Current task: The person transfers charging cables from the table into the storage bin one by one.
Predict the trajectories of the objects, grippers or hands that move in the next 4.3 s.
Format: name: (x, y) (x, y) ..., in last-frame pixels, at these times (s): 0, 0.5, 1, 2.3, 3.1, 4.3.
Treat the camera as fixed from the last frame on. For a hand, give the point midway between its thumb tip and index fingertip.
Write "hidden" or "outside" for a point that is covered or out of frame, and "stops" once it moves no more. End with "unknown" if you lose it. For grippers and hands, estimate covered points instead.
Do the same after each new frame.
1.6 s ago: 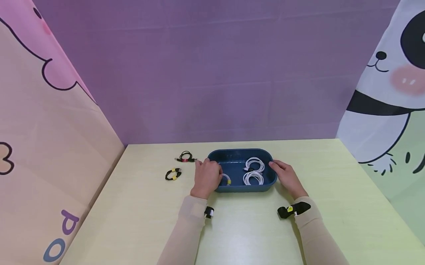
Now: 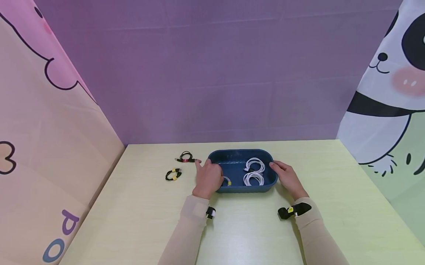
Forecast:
left hand: (216, 177) (216, 177) (215, 165) (163, 170) stops

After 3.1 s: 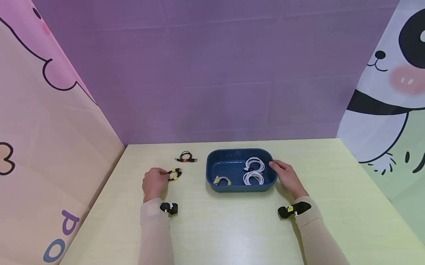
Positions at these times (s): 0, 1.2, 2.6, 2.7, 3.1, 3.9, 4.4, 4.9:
black cable with yellow ties: (174, 174) (173, 175) (177, 168) (177, 168) (178, 166) (180, 165) stops
left hand: (163, 173) (162, 173) (167, 164) (168, 163) (169, 162) (171, 161) stops

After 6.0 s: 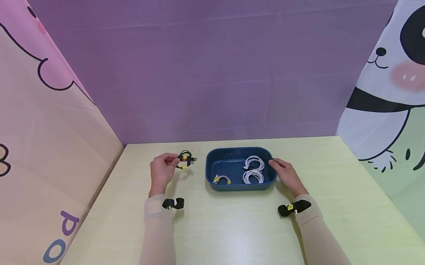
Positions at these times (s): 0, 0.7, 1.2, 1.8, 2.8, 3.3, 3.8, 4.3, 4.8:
black cable with yellow ties: (183, 162) (185, 161) (188, 159) (192, 158) (197, 157) (199, 157) (201, 157) (203, 158) (207, 159)
left hand: (174, 157) (175, 156) (178, 155) (182, 154) (186, 153) (188, 152) (190, 153) (193, 153) (196, 153)

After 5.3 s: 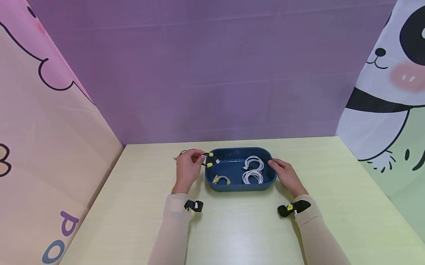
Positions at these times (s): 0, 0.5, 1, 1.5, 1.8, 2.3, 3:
black cable with yellow ties: (210, 160) (214, 161) (216, 162) (218, 164) (220, 165) (221, 167) hidden
left hand: (199, 154) (203, 155) (206, 156) (209, 157) (212, 157) (215, 159) unknown

